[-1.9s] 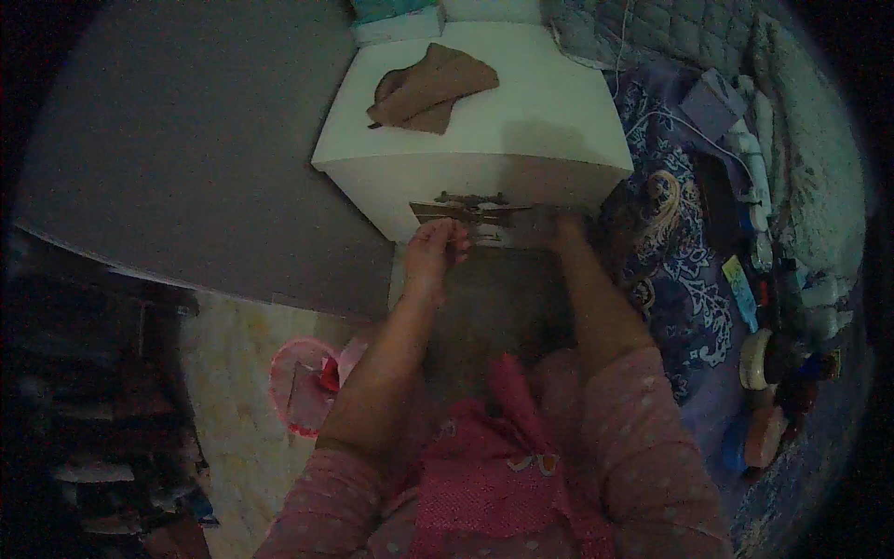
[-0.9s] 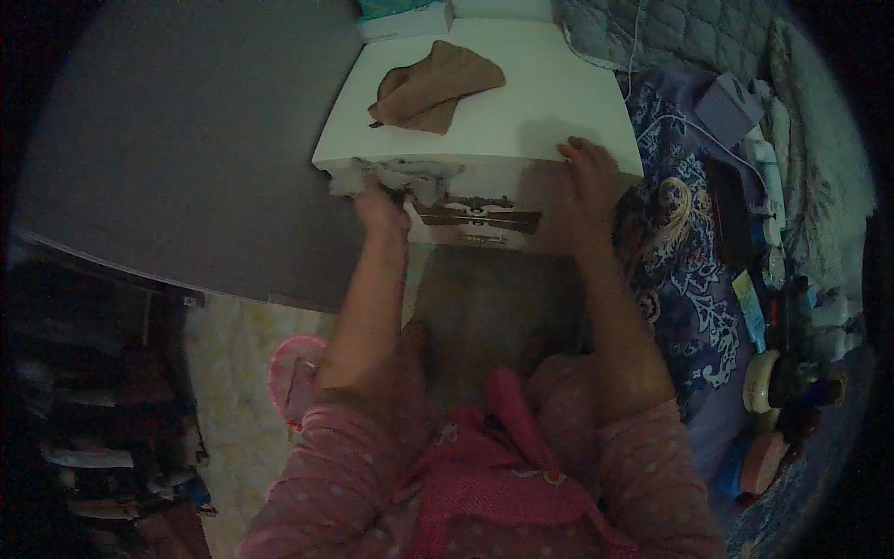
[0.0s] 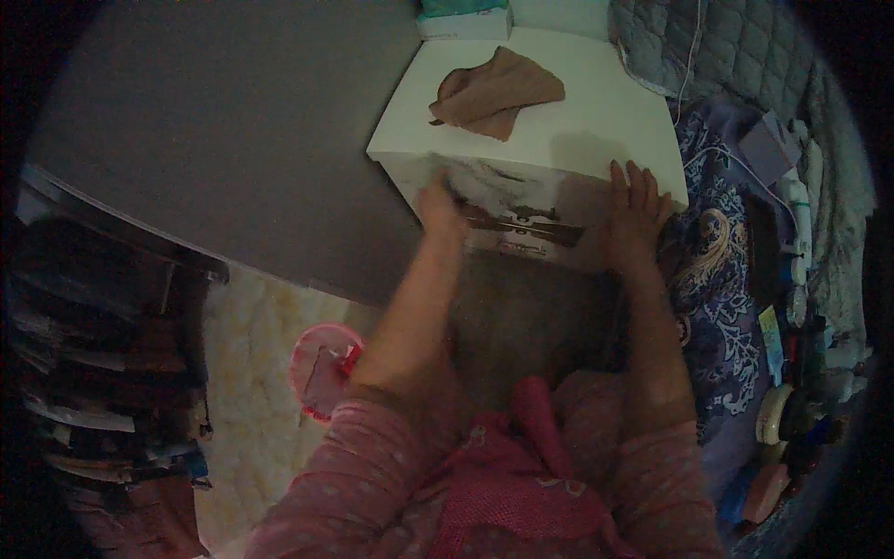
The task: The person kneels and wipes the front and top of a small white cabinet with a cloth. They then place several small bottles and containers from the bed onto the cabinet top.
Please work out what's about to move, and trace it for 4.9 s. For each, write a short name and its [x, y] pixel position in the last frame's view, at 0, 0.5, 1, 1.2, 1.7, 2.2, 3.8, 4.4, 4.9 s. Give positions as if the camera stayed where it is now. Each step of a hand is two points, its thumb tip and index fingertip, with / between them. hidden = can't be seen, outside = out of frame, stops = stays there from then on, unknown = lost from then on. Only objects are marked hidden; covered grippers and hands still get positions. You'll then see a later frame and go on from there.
light gray cleaning cloth: [468, 182] [470, 185] [489, 189] [476, 183] [589, 214] [432, 189] [411, 195] [440, 188] [440, 196]
left hand: [440, 168]/[444, 167] [466, 172]/[443, 166] [456, 170]/[464, 167] [463, 174]/[461, 174] [583, 211]/[573, 202] [407, 169]/[412, 163] [408, 179]/[405, 176] [442, 180]/[428, 165] [438, 194]/[426, 186]
right hand: [611, 221]/[616, 166] [604, 212]/[618, 163] [609, 212]/[618, 167] [644, 199]/[662, 164] [641, 209]/[661, 169] [630, 206]/[651, 171] [635, 203]/[652, 171] [627, 210]/[652, 169] [635, 211]/[657, 170]

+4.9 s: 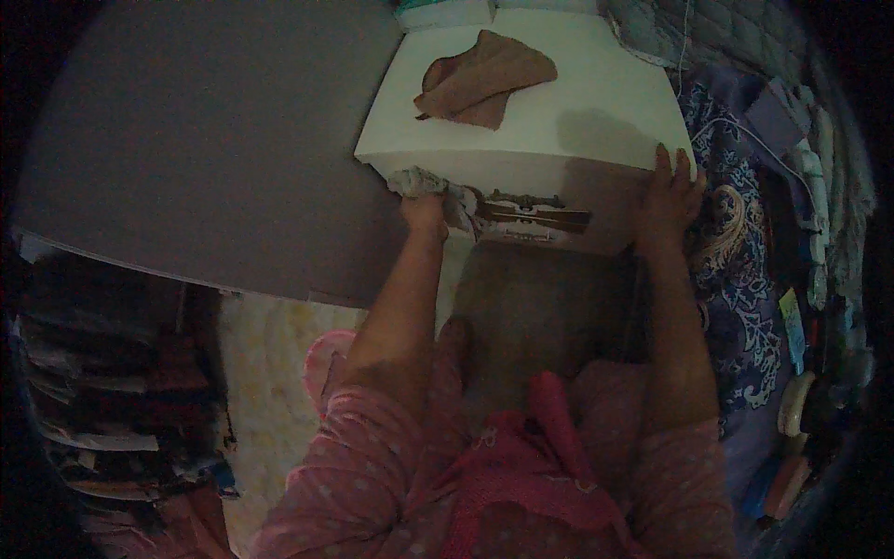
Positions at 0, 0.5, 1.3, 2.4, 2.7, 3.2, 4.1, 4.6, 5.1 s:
light gray cleaning cloth: [436, 193] [419, 206] [469, 213] [448, 210] [417, 206] [418, 181] [422, 183] [416, 186] [424, 202]
left hand: [434, 192]/[421, 184] [432, 222]/[418, 209] [458, 220]/[451, 214] [442, 201]/[442, 202] [416, 188]/[418, 187] [414, 176]/[398, 165] [408, 174]/[401, 167] [416, 182]/[395, 170] [423, 198]/[419, 196]
right hand: [640, 191]/[659, 146] [612, 205]/[628, 148] [609, 199]/[626, 145] [608, 202]/[624, 145] [608, 199]/[622, 144] [609, 202]/[625, 144] [607, 206]/[627, 144] [612, 202]/[628, 144] [612, 200]/[628, 142]

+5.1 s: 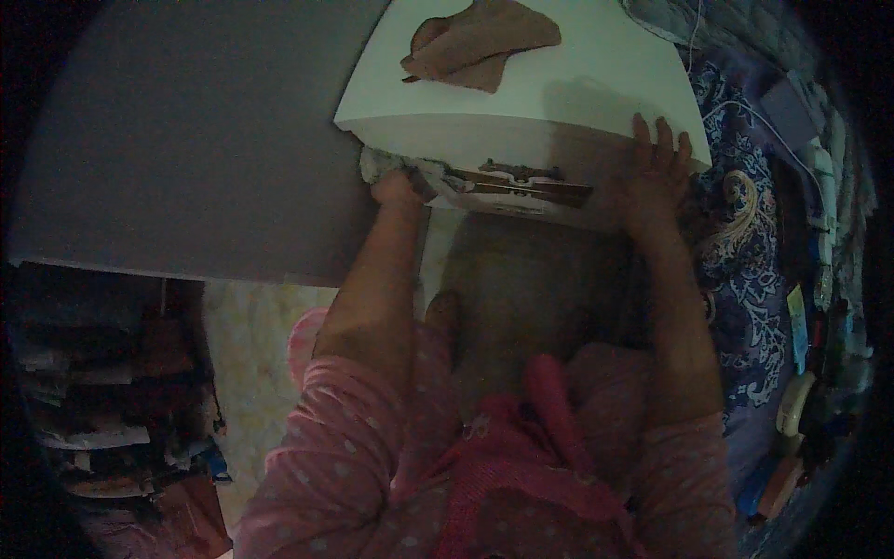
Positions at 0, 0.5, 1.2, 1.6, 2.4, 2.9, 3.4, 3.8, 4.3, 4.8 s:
light gray cleaning cloth: [411, 172] [409, 160] [397, 164] [396, 177] [406, 165] [416, 176] [423, 192] [405, 167] [392, 156] [405, 182]
left hand: [409, 168]/[406, 165] [392, 150]/[397, 147] [385, 154]/[402, 142] [398, 159]/[410, 148] [383, 163]/[397, 151] [428, 187]/[428, 181] [437, 205]/[432, 193] [399, 165]/[399, 157] [401, 146]/[383, 139] [399, 168]/[396, 162]

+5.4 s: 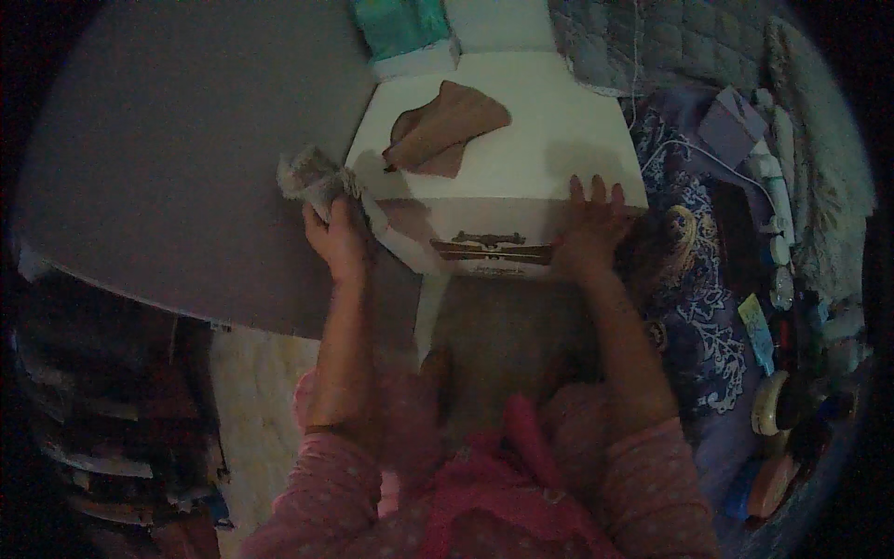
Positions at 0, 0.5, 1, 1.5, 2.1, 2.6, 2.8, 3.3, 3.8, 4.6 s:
light gray cleaning cloth: [321, 182] [474, 115] [424, 119] [549, 127] [453, 216] [455, 288] [453, 288] [491, 272] [500, 281] [471, 287]
brown cloth: [444, 129] [444, 129] [436, 119] [576, 149] [615, 148] [530, 105] [518, 81] [517, 77] [596, 166] [501, 63]
left hand: [341, 194]/[332, 181] [472, 153]/[461, 101] [432, 153]/[410, 118] [553, 167]/[535, 143] [419, 227]/[456, 215] [452, 295]/[457, 269] [457, 317]/[460, 291] [489, 297]/[495, 277] [511, 305]/[511, 283] [482, 310]/[483, 301]
right hand: [558, 222]/[575, 178] [566, 229]/[574, 179] [555, 229]/[566, 178] [559, 216]/[581, 176] [601, 186]/[620, 145] [528, 135]/[526, 110] [517, 92]/[514, 75] [509, 97]/[503, 71] [604, 205]/[593, 169] [482, 65]/[486, 60]

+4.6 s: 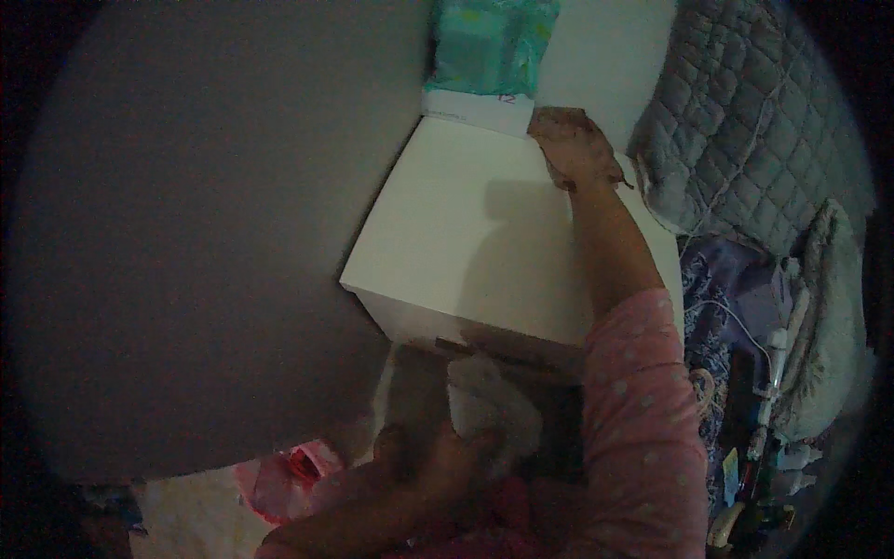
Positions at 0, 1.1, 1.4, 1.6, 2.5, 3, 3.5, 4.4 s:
light gray cleaning cloth: [492, 407] [483, 388] [480, 402] [458, 405] [470, 376] [496, 374] [475, 382] [484, 359]
brown cloth: [566, 137] [529, 234] [487, 162] [456, 140] [467, 299] [645, 307] [425, 200] [650, 282]
left hand: [505, 440]/[498, 420] [486, 403]/[487, 384] [479, 417]/[471, 396] [461, 415]/[454, 393] [475, 386]/[476, 370] [500, 386]/[493, 370] [485, 394]/[484, 376] [494, 381]/[488, 361]
right hand: [551, 134]/[554, 128] [528, 271]/[518, 233] [476, 192]/[474, 157] [444, 159]/[445, 132] [465, 345]/[439, 311] [636, 348]/[638, 314] [387, 247]/[388, 205] [636, 306]/[645, 271]

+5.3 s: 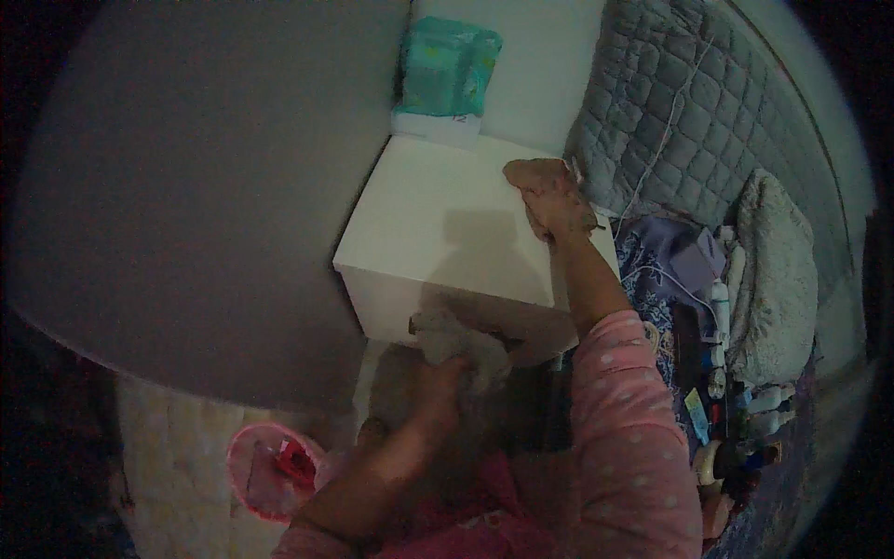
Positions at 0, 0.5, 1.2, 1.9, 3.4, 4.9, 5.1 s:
light gray cleaning cloth: [460, 348] [438, 331] [441, 330] [443, 337] [404, 356] [386, 330] [388, 325]
brown cloth: [545, 186] [528, 247] [446, 195] [586, 273] [452, 386] [433, 332] [429, 324]
round pink container: [715, 514] [715, 514] [715, 514] [715, 514] [711, 499] [408, 149] [404, 140]
left hand: [468, 358]/[470, 355] [450, 345]/[436, 324] [451, 344]/[439, 334] [440, 336]/[436, 324] [425, 374]/[433, 356] [445, 355]/[430, 342] [439, 337]/[426, 322]
right hand: [526, 197]/[529, 184] [513, 271]/[526, 233] [430, 216]/[440, 185] [568, 299]/[577, 271] [693, 504]/[723, 477] [406, 163]/[419, 128] [410, 160]/[424, 130]

